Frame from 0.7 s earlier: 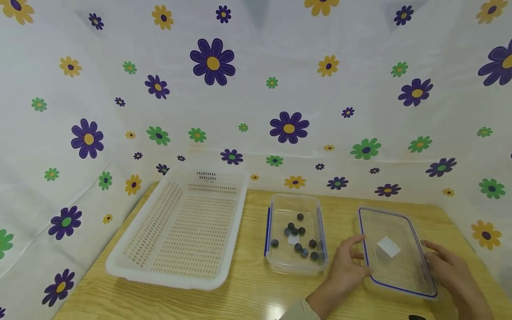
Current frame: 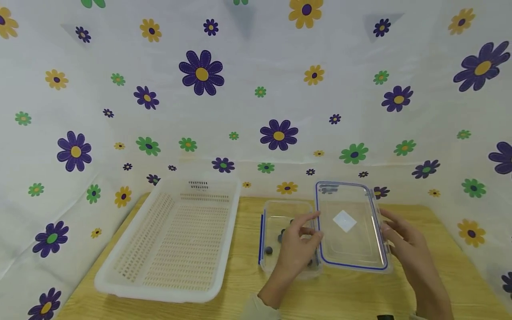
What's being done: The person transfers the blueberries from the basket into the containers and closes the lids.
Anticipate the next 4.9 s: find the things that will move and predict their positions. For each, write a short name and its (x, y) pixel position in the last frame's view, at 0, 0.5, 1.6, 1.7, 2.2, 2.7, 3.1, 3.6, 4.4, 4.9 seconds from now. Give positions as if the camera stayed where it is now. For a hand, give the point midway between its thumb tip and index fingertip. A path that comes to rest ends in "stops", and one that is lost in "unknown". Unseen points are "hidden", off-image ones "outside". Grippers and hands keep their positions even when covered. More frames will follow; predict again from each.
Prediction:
clear plastic lid with blue rim: (350, 225) (312, 225) (314, 218) (313, 217) (303, 218) (300, 223) (295, 227) (292, 233) stops
left hand: (320, 222) (283, 215) (278, 209) (279, 210) (277, 211) (275, 215) (272, 219) (270, 224) stops
right hand: (378, 213) (340, 214) (343, 214) (342, 215) (326, 215) (322, 220) (316, 224) (313, 228) stops

